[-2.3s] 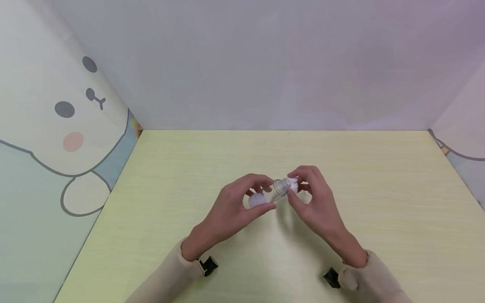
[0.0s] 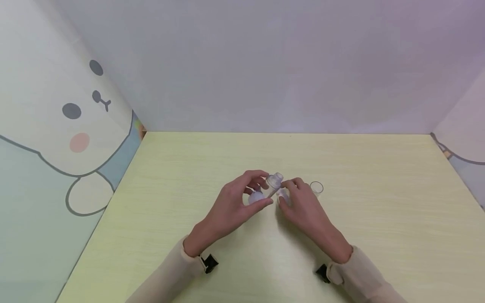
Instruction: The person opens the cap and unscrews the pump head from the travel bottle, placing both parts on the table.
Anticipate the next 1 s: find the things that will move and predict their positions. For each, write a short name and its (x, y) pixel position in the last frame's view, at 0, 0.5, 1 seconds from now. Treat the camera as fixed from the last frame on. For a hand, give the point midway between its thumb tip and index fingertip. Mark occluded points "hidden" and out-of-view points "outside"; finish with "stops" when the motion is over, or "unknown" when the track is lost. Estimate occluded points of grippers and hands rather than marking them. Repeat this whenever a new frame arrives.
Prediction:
left hand: (271, 192) (267, 191) (261, 195)
right hand: (283, 195) (285, 199) (288, 205)

